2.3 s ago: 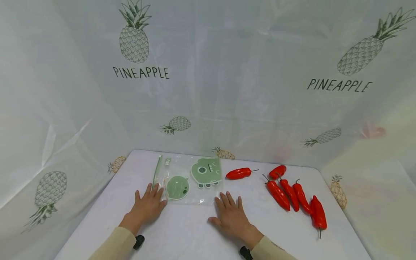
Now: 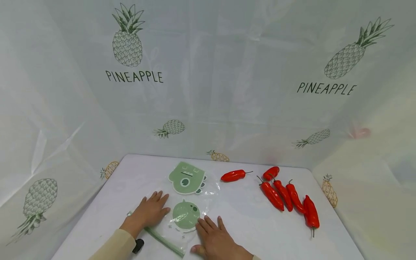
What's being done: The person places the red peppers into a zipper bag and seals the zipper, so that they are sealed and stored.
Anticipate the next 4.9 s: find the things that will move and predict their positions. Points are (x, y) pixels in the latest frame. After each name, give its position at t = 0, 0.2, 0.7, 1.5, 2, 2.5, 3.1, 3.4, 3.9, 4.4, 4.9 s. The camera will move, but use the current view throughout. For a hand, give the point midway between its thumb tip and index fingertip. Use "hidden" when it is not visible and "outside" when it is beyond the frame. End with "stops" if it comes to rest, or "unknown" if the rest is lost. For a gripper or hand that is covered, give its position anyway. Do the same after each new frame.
clear zipper bag with green dinosaur print: (177, 203) (178, 203) (182, 206) (189, 219) (190, 219) (184, 219) (179, 218) stops
left hand: (166, 205) (165, 210) (169, 227) (184, 231) (181, 219) (173, 231) (171, 232) (172, 234) (221, 214) (220, 209) (217, 212)
right hand: (192, 241) (198, 234) (209, 219) (216, 220) (220, 236) (218, 215) (221, 212) (233, 210) (249, 208) (286, 200) (315, 200)

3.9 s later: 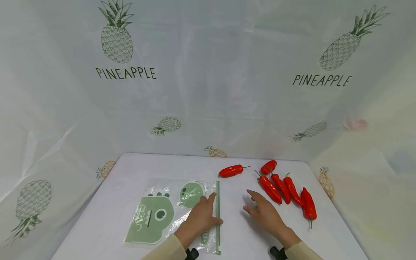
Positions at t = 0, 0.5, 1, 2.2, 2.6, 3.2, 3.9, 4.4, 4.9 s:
red pepper: (308, 204) (308, 204) (308, 204) (307, 205) (310, 203) (310, 202) (307, 198) (295, 193) (273, 188)
left hand: (219, 210) (218, 205) (215, 209) (210, 210) (209, 209) (211, 210) (207, 207) (204, 204) (202, 203)
right hand: (247, 203) (283, 194) (312, 193) (310, 201) (314, 201) (314, 200) (313, 197) (302, 190) (279, 184)

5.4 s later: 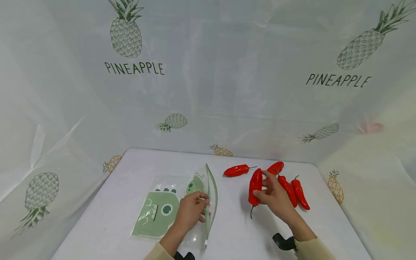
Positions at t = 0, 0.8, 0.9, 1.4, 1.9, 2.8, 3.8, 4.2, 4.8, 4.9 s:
clear zipper bag with green dinosaur print: (177, 207) (182, 207) (182, 207) (186, 203) (186, 206) (189, 207) stops
red pepper: (255, 188) (216, 189) (217, 191) (219, 191) (219, 196) (217, 196) (214, 198) hidden hidden hidden
left hand: (210, 203) (213, 205) (212, 204) (211, 198) (212, 196) (203, 192) (206, 195) (206, 197) (210, 200) (211, 201)
right hand: (260, 185) (219, 185) (219, 186) (221, 188) (219, 191) (218, 192) (218, 191) (217, 191) (224, 190) (228, 190)

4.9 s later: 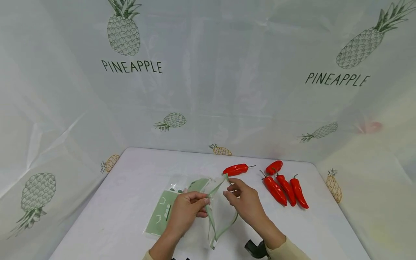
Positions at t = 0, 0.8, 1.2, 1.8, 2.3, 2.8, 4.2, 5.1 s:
red pepper: (298, 192) (298, 192) (298, 192) (298, 192) (298, 192) (299, 191) (295, 189) (284, 187)
right hand: (227, 189) (271, 181) (290, 179) (304, 178) (304, 180) (301, 182) (300, 181) (288, 178)

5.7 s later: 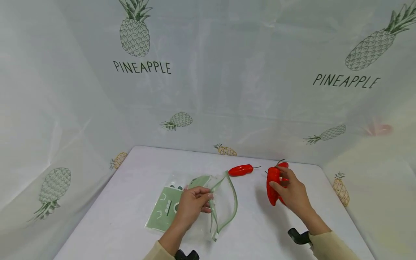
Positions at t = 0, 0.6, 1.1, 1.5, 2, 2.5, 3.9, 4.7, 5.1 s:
red pepper: (273, 185) (259, 189) (241, 194) (232, 198) (228, 201) (226, 203) (207, 215) (203, 219) (204, 218)
right hand: (278, 178) (264, 180) (246, 186) (236, 191) (230, 196) (227, 198) (226, 197) (228, 193) (235, 189)

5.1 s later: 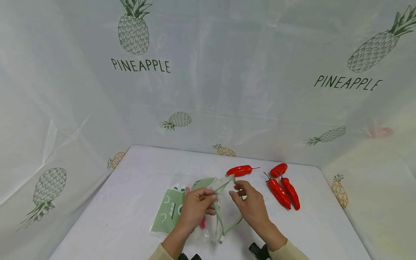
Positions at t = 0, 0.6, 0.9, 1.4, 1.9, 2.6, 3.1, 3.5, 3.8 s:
red pepper: (291, 193) (291, 193) (291, 193) (291, 193) (287, 183) (290, 189) (294, 190) stops
right hand: (234, 191) (255, 189) (267, 186) (286, 183) (292, 185) (293, 186) (303, 183) (302, 184) (300, 185)

